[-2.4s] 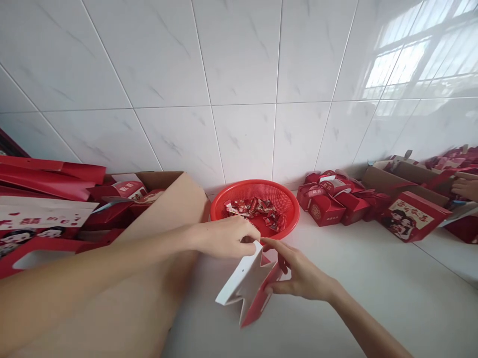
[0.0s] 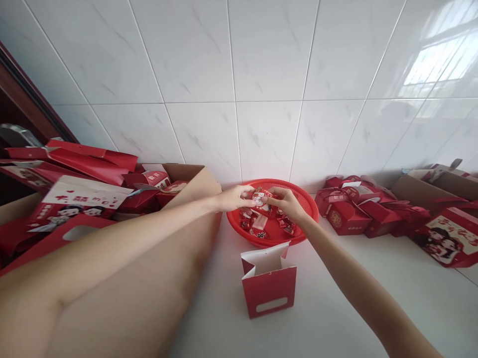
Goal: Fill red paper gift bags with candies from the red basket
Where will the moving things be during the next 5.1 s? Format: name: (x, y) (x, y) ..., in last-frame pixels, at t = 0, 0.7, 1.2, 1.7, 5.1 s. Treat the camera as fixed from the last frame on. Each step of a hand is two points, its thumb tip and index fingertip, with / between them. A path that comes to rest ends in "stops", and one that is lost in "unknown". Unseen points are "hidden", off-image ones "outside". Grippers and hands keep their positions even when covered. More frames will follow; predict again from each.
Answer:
left hand: (263, 206)/(264, 196) (254, 188)/(252, 189) (252, 190)/(250, 191) (251, 189)/(249, 191) (249, 192)/(245, 194)
right hand: (263, 198)/(266, 201) (261, 199)/(259, 200) (253, 234)/(249, 231) (259, 211)/(252, 207) unknown

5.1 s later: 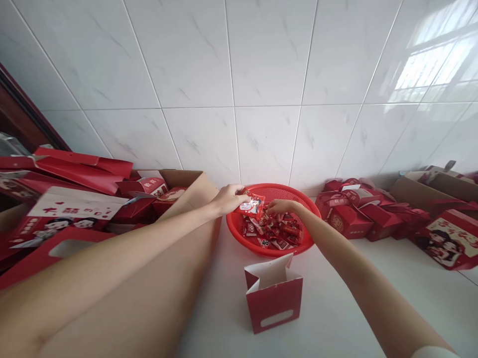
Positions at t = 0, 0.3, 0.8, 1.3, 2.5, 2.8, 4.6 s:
bunch of red-wrapped candy packets: (252, 205) (252, 206) (252, 206) (256, 209) (251, 211) stops
left hand: (250, 199)/(246, 201) (250, 199)/(245, 201) (250, 198)/(248, 195) (252, 203)/(260, 198) (252, 202)/(254, 200) stops

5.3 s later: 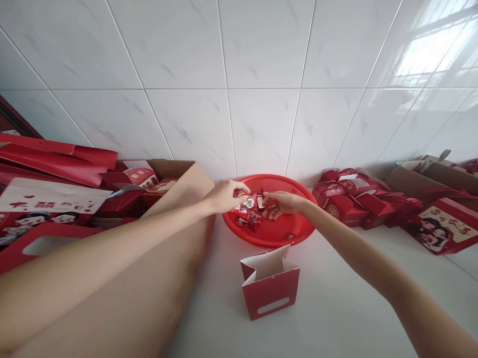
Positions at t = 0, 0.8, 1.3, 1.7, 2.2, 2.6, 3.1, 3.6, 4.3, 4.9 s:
red paper gift bag with window: (270, 284) (270, 284) (270, 284) (270, 284) (270, 282) (265, 274) (264, 271) (265, 270) (269, 271) (269, 272)
bunch of red-wrapped candy packets: (247, 207) (271, 201) (290, 227) (291, 240) (278, 243) (273, 252) (270, 245) (276, 231) stops
left hand: (247, 197)/(249, 194) (272, 200)/(267, 188) (290, 225)/(287, 205) (269, 256)/(280, 234) (250, 251)/(247, 249) (243, 236)/(242, 230) (240, 231)/(246, 237) (250, 239)/(256, 239) (270, 244)/(261, 240) (269, 242)/(253, 238)
right hand: (259, 195)/(264, 205) (281, 209)/(282, 200) (301, 234)/(307, 234) (307, 247)/(302, 242) (285, 252)/(285, 241) (276, 267)/(292, 258) (272, 244)/(277, 247) (288, 225)/(290, 232) (304, 216)/(299, 214) (277, 245)/(269, 254)

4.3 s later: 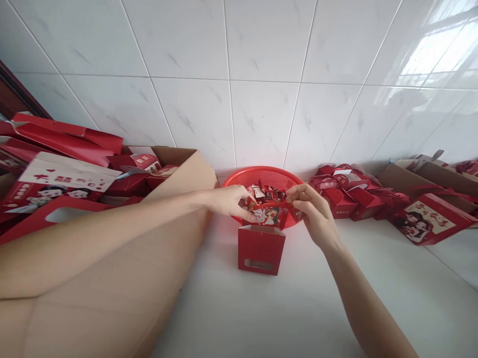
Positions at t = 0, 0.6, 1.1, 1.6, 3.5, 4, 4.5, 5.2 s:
red paper gift bag with window: (261, 250) (260, 250) (263, 251) (265, 250) hidden (262, 255) (264, 251) (264, 227)
left hand: (262, 222)/(254, 220) (261, 221)/(247, 218) (259, 226)/(259, 221) (257, 232)/(262, 222) unknown
right hand: (293, 199)/(289, 197) (268, 223)/(260, 229) (277, 215)/(271, 213) (277, 211)/(283, 211) (272, 240)/(269, 244) (277, 239)/(255, 241) (276, 218)/(270, 222) (290, 201)/(278, 202)

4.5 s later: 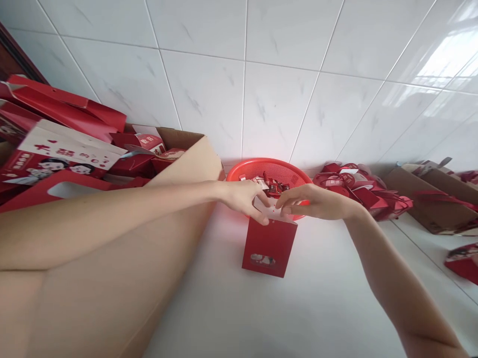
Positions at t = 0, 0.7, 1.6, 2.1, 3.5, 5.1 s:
red paper gift bag with window: (269, 242) (274, 219) (280, 216) (277, 220) (372, 217) (434, 218)
right hand: (285, 211)/(278, 214) (301, 195)/(288, 195) (306, 188)/(298, 179) (304, 190)/(295, 187) (410, 213)/(410, 213) (352, 220)/(353, 216)

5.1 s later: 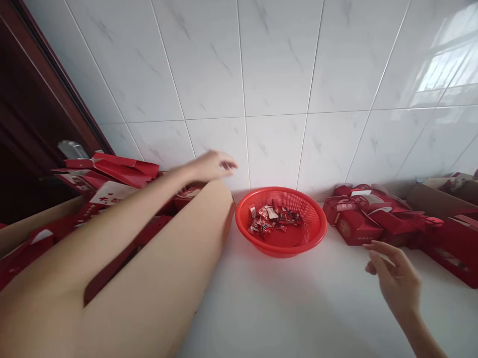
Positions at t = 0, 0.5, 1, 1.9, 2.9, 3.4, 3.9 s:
red paper gift bag with window: (125, 166) hidden hidden (270, 281) (270, 289) stops
right hand: (370, 249)/(373, 245) (364, 251)/(366, 248) (362, 251)/(361, 250) (286, 283)/(283, 271) unknown

